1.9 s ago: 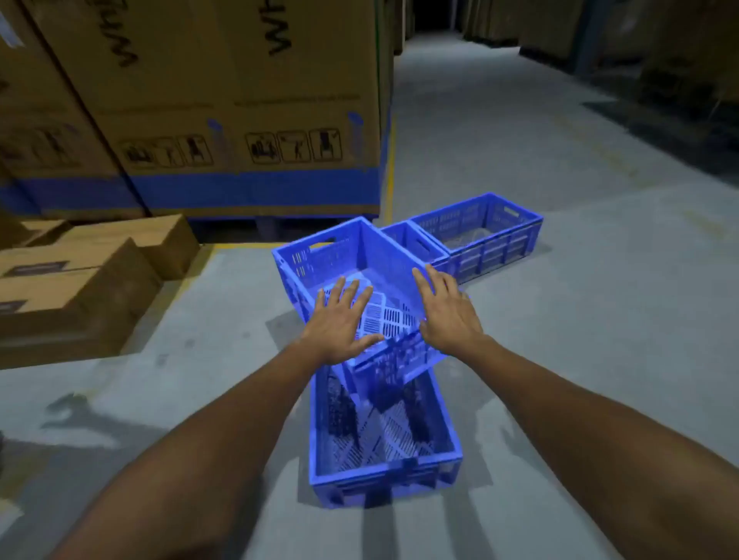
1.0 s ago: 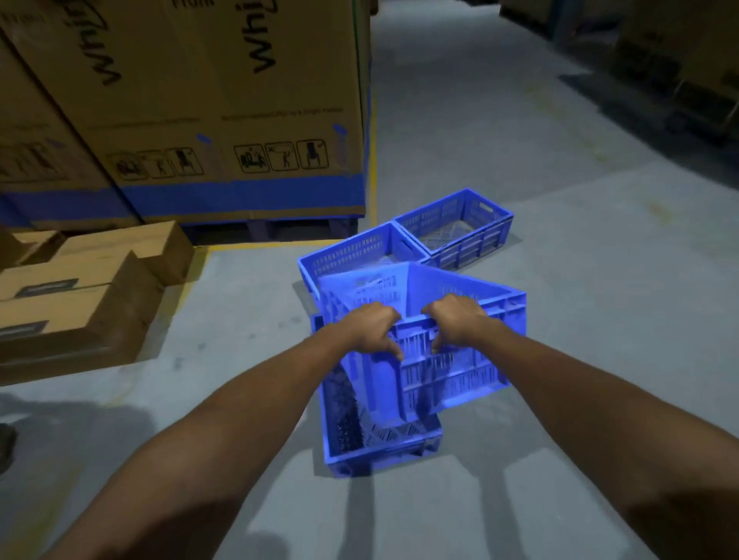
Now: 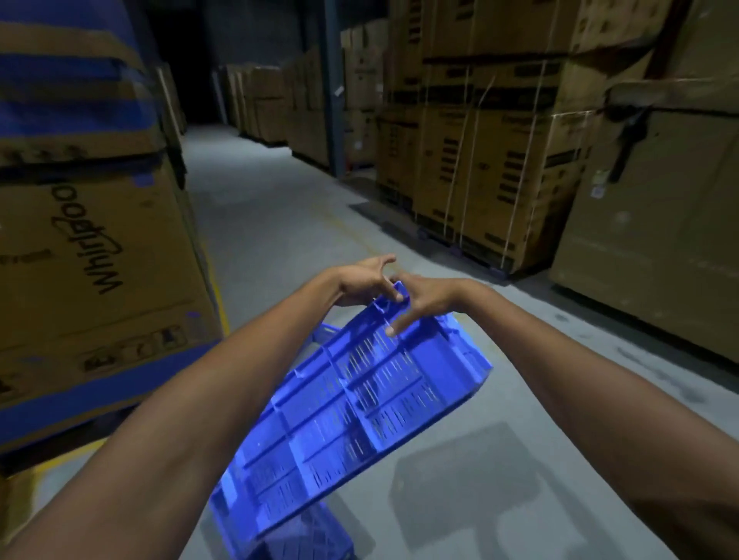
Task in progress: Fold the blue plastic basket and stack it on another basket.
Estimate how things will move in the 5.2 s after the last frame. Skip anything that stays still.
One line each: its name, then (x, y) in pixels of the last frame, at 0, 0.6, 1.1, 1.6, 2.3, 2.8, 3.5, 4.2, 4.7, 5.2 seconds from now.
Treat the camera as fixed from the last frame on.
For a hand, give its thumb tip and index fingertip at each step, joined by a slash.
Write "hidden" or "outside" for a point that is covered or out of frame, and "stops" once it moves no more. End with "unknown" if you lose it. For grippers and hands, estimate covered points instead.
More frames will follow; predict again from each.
blue plastic basket: (352, 416) (503, 312) (541, 260) (520, 222) (558, 191) (586, 191) (593, 287) (594, 322) stops
left hand: (396, 301)/(397, 262) (513, 226)/(491, 192) (510, 251)/(515, 242) (530, 214)/(539, 207) (553, 200)/(554, 195) (580, 200)/(582, 196) (585, 294)/(587, 294) (579, 324)/(579, 319) stops
right hand: (385, 332)/(387, 294) (501, 245)/(504, 232) (559, 197)/(568, 187) (566, 215)/(582, 209) (592, 198)/(599, 192) (612, 204)/(618, 201) (608, 306)/(615, 306) (612, 340)/(616, 339) stops

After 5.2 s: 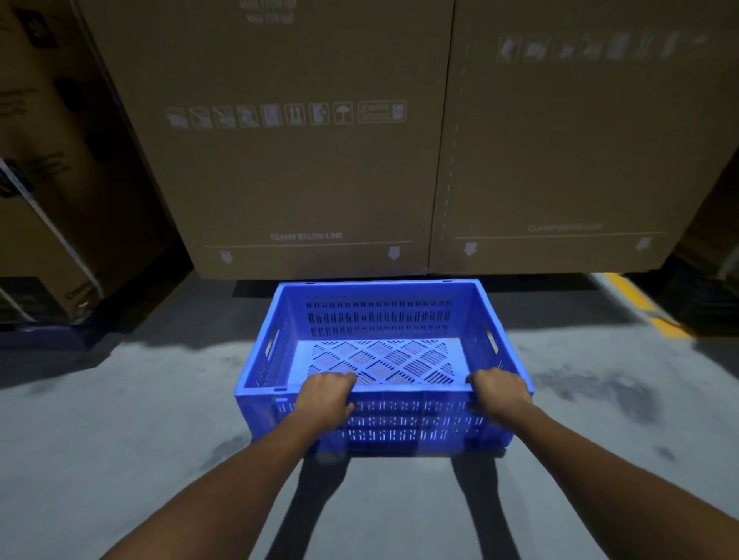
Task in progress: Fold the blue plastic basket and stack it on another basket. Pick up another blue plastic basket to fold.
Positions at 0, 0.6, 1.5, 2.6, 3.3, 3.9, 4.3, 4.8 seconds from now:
left hand: (353, 401)/(345, 387) (354, 307)/(339, 286) unknown
right hand: (473, 403)/(473, 386) (471, 298)/(482, 243) unknown

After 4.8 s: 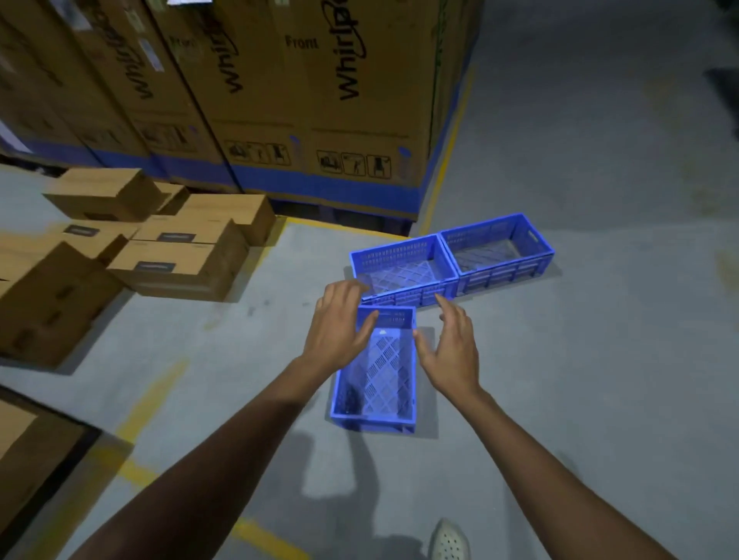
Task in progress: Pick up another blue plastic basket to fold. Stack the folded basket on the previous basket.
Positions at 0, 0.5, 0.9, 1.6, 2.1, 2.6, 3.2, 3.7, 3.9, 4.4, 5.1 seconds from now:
blue plastic basket: (378, 372) (378, 372) (378, 372) (379, 382) (378, 420) (413, 426) (547, 394) outside outside outside outside
left hand: (375, 311)/(366, 290) (349, 348)/(347, 331) (367, 407)/(367, 383) (353, 411)/(357, 405) (345, 406)/(347, 390) (324, 303)/(340, 330) outside/(737, 352) outside outside outside outside
right hand: (416, 331)/(438, 296) (373, 361)/(388, 335) (377, 399)/(383, 378) (379, 415)/(384, 407) (359, 416)/(375, 388) (365, 349)/(410, 384) outside outside outside outside outside

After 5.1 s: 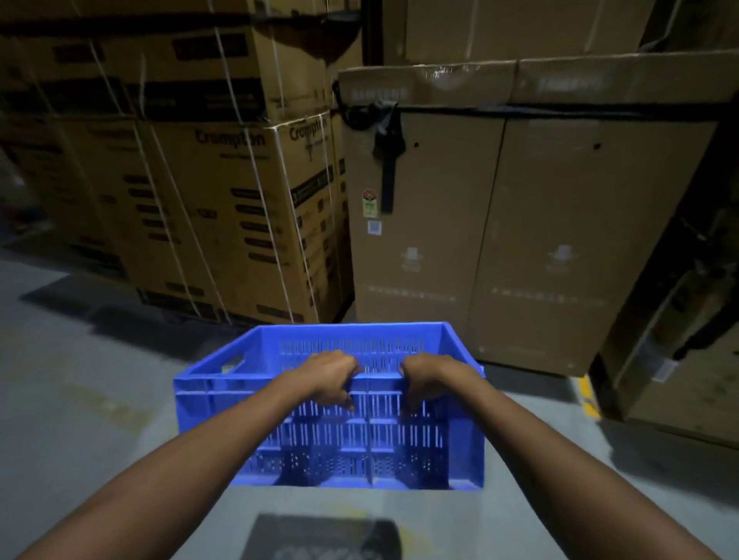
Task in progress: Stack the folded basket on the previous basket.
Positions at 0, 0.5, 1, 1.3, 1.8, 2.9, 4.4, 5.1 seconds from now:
blue plastic basket: (335, 406) (325, 338) (322, 325) (333, 343) (353, 364) (384, 362) (439, 375) (440, 376)
left hand: (355, 407)/(347, 385) (344, 333)/(342, 328) (335, 330)/(339, 328) (346, 358)/(349, 356) (366, 381)/(368, 375) (399, 378)/(401, 376) (411, 366)/(405, 365) (405, 368)/(401, 365)
right hand: (401, 421)/(409, 395) (369, 328)/(369, 322) (360, 326)/(359, 323) (365, 358)/(364, 356) (383, 378)/(381, 376) (415, 382)/(417, 376) (444, 397)/(452, 382) (428, 375)/(430, 382)

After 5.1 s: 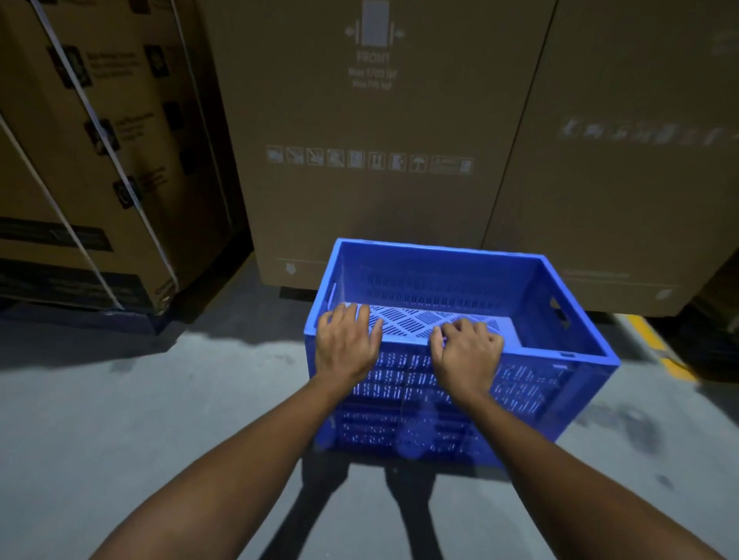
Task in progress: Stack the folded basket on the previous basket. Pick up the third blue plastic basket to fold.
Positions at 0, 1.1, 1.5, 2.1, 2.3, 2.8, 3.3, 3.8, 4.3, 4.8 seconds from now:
blue plastic basket: (450, 335) (440, 317) stops

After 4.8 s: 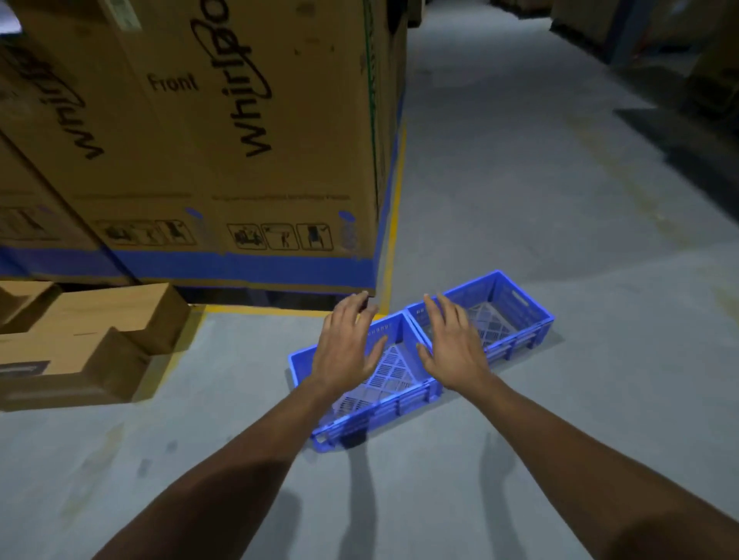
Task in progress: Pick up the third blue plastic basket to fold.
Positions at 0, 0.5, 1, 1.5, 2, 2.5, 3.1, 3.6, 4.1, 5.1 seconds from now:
blue plastic basket: (367, 381) (367, 381) (369, 382) (369, 398) (411, 327) outside outside outside outside outside
left hand: (384, 337)/(374, 310) (361, 399)/(359, 374) (355, 424)/(352, 413) (334, 416)/(338, 401) (314, 293)/(330, 276) outside unknown
right hand: (419, 348)/(429, 300) (381, 402)/(380, 365) (384, 413)/(380, 401) (373, 417)/(379, 403) (432, 330)/(471, 290) outside unknown

